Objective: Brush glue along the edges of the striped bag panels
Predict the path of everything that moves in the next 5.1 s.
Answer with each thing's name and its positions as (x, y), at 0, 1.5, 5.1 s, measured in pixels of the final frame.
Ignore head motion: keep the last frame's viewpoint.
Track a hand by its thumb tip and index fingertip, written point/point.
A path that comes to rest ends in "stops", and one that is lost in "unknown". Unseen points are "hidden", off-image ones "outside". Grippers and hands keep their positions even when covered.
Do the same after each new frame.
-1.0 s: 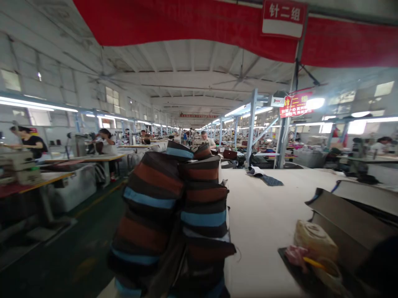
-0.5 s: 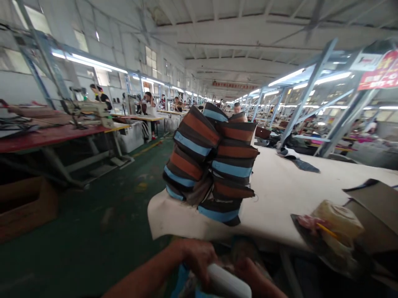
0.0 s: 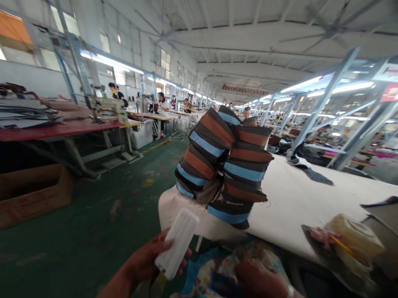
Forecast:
white rectangular case: (177, 243) (176, 195) hidden
left hand: (173, 240)/(187, 234) (176, 205)/(176, 194) (397, 226)/(395, 206)
right hand: (238, 279)/(240, 281) (198, 189)/(193, 187) unknown

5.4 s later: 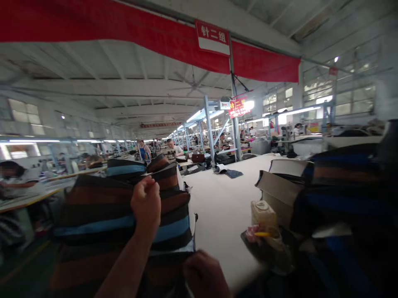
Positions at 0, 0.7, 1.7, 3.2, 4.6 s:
yellow-handled glue brush: (262, 234) (262, 234) (262, 234) (284, 220) (261, 203)
striped bag panel with blue floral lining: (165, 178) (180, 171) (219, 215) (230, 223) (230, 223)
left hand: (159, 183)/(153, 178) (191, 229)/(193, 230) (223, 234)/(217, 228) (241, 241)/(241, 233) (238, 227)/(237, 219)
right hand: (187, 269)/(182, 272) (186, 167)/(191, 168) (259, 247)/(258, 237) (278, 220)/(279, 223) (256, 203)/(260, 207)

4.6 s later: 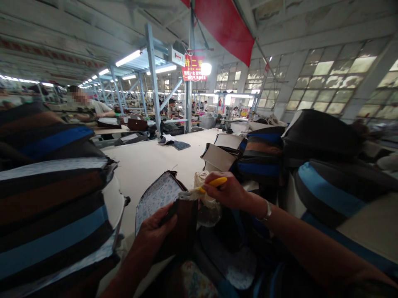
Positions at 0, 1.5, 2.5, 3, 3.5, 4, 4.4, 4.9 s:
yellow-handled glue brush: (208, 185) (218, 177) (180, 183) (183, 174) (232, 159) (214, 177) (199, 192) (182, 193)
striped bag panel with blue floral lining: (168, 211) (171, 220) (157, 225) (157, 228) (189, 204) (168, 211) (161, 216) (167, 228)
left hand: (177, 217)/(178, 203) (158, 215)/(158, 206) (151, 214)/(152, 218) (147, 212)/(148, 216) (157, 176)/(160, 173) (148, 203)/(156, 197) (170, 233)/(173, 230) (171, 227)/(170, 237)
right hand: (203, 187)/(207, 191) (217, 167)/(224, 178) (177, 175)/(180, 181) (179, 174)/(180, 178) (236, 155)/(238, 165) unknown

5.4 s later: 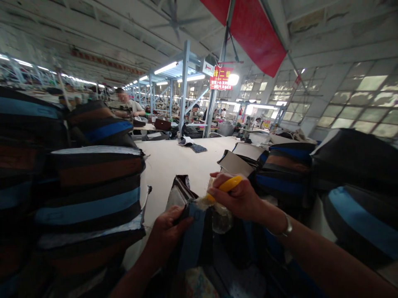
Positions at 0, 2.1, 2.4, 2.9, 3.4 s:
yellow-handled glue brush: (218, 191) (205, 205) (220, 183) (206, 182) (261, 170)
striped bag panel with blue floral lining: (189, 220) (188, 229) (191, 223) (191, 225) (192, 219)
left hand: (192, 217)/(194, 218) (184, 222)/(177, 200) (185, 210)/(185, 201) (185, 208)/(185, 203) (187, 212)/(166, 191)
right hand: (211, 190)/(218, 196) (209, 191)/(209, 202) (223, 171)/(226, 179) (204, 169)/(207, 180) (265, 159)/(262, 167)

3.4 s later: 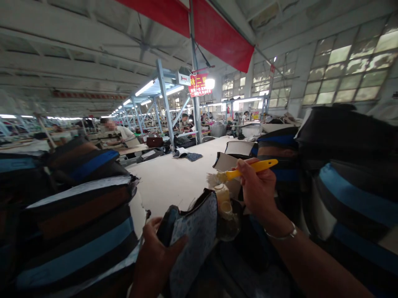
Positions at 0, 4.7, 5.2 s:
striped bag panel with blue floral lining: (190, 238) (202, 174) (202, 174)
black, brown and blue striped bag panel: hidden (13, 211) (37, 205)
left hand: (182, 232)/(158, 214) outside unknown

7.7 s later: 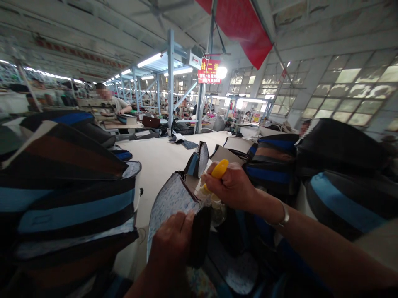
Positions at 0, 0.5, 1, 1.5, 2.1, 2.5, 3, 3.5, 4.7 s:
yellow-handled glue brush: (212, 178) (217, 168) (192, 207) (196, 180) (208, 165) (263, 161) (208, 195) (212, 190) (184, 208)
striped bag panel with blue floral lining: (178, 216) (178, 217) (168, 213) (166, 224) (169, 219) (199, 232) (183, 221) (172, 214) (177, 220)
left hand: (190, 225)/(193, 214) (178, 220)/(180, 212) (166, 221)/(156, 201) (159, 211)/(163, 209) (163, 212)/(163, 209) (162, 180)/(165, 173) unknown
right hand: (200, 179)/(209, 187) (211, 165)/(215, 173) (192, 190)/(191, 202) (195, 169)/(195, 178) (208, 159)/(205, 166) (268, 155)/(268, 165) (212, 189)/(213, 198) (216, 182)/(217, 191) (182, 204)/(187, 207)

